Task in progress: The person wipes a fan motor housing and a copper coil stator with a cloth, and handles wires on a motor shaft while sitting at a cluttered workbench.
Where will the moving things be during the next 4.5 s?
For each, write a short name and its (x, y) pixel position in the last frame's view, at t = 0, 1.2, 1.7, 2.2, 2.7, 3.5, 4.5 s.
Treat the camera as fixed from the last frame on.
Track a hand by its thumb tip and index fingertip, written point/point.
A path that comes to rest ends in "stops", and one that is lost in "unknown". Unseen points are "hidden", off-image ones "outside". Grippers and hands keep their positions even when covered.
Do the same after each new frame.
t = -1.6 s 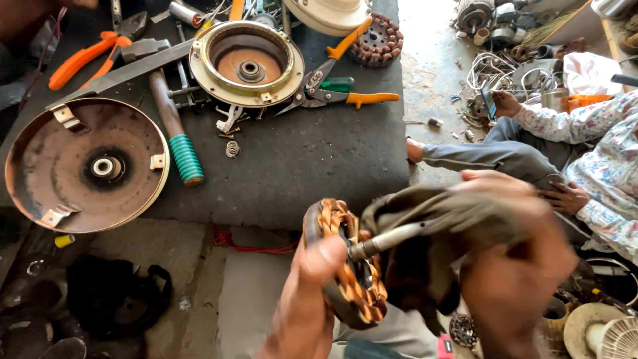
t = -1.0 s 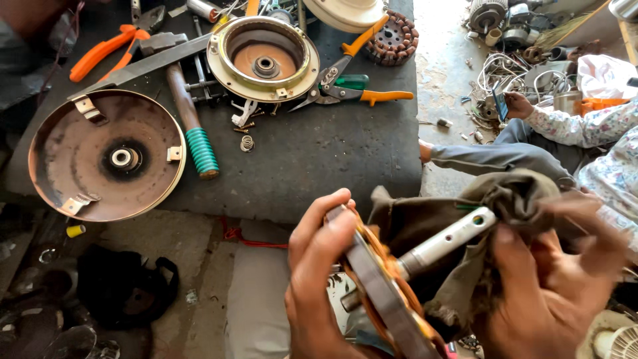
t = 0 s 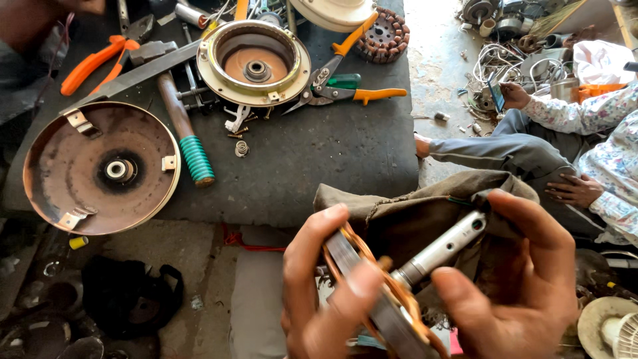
copper coil stator with shaft and wires: (387, 291) hidden (287, 278) (306, 300) (337, 310) (329, 212) (321, 150)
olive cloth rag: (434, 217) (386, 161) outside hidden hidden hidden hidden
right hand: (446, 262)/(505, 196) (432, 167)/(419, 128) (395, 39)/outside (440, 257)/(381, 231) (375, 309)/(356, 264) (359, 195)/(347, 176) (336, 167)/(338, 153)

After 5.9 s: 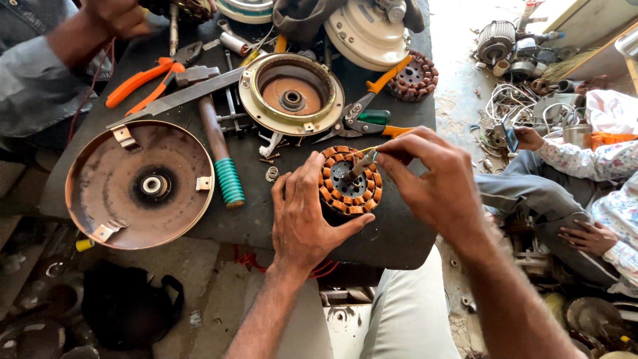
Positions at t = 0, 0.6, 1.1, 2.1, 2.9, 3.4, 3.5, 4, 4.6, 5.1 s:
left hand: (372, 220)/(317, 156) (370, 221)/(322, 160) (367, 221)/(321, 162) (363, 226)/(322, 167) (371, 224)/(324, 164) (371, 226)/(322, 165) (372, 226)/(322, 166) (371, 227)/(326, 167) stops
right hand: (381, 158)/(382, 145) (385, 158)/(391, 152) (381, 172)/(395, 158) (395, 189)/(395, 181) (388, 162)/(392, 150) (381, 176)/(382, 159) (380, 175)/(380, 161) (385, 176)/(393, 167) (389, 170)/(400, 159) (388, 182)/(394, 165)

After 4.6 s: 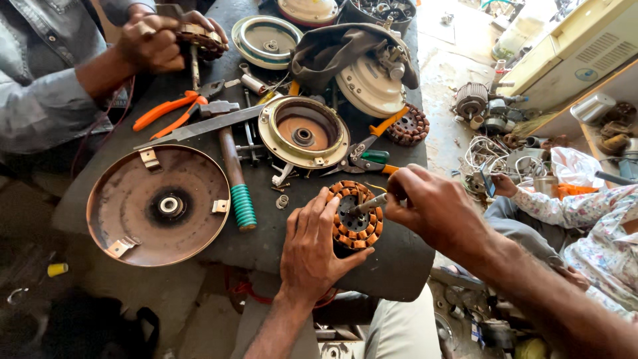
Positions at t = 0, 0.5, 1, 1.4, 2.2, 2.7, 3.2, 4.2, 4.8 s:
left hand: (370, 253)/(335, 198) (369, 253)/(335, 199) (371, 253)/(334, 200) (371, 250)/(332, 199) (364, 241)/(328, 195) (365, 242)/(327, 189) (368, 238)/(325, 182) (372, 242)/(333, 191) (373, 241)/(333, 188)
right hand: (390, 201)/(399, 193) (389, 212)/(395, 197) (384, 215)/(397, 208) (387, 194)/(401, 192) (364, 224)/(365, 208) (361, 237)/(365, 207) (363, 231)/(363, 206) (388, 210)/(392, 202) (388, 209)/(391, 205)

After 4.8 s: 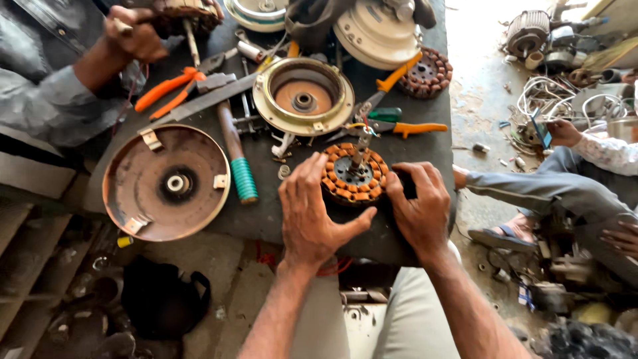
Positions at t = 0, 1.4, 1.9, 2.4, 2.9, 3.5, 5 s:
cream-rimmed fan motor housing: (303, 96) (303, 96) (280, 99) (268, 87) (288, 77) (288, 77) (289, 84)
grey and tan round fan cover plate: hidden (435, 222) (435, 222) (435, 222) (427, 210) (244, 182) outside
left hand: (373, 210)/(321, 156) (282, 129)/(290, 135) (254, 114)/(263, 117) (256, 123)/(248, 116) (410, 237)/(387, 245) (193, 236)/(218, 212) (273, 109)/(255, 107)
right hand: (392, 174)/(396, 170) (392, 179)/(397, 174) (455, 281)/(452, 259) (442, 279)/(431, 252) (443, 270)/(415, 246) (396, 180)/(399, 176) (394, 177)/(398, 176)

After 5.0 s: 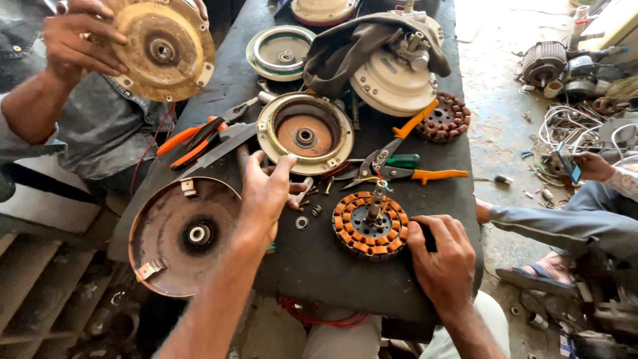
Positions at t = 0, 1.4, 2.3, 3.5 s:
cream-rimmed fan motor housing: (305, 134) (135, 241) (182, 242) (210, 209)
left hand: (290, 155)/(272, 151) (70, 286)/(81, 284) (138, 280)/(137, 282) (140, 236)/(171, 208)

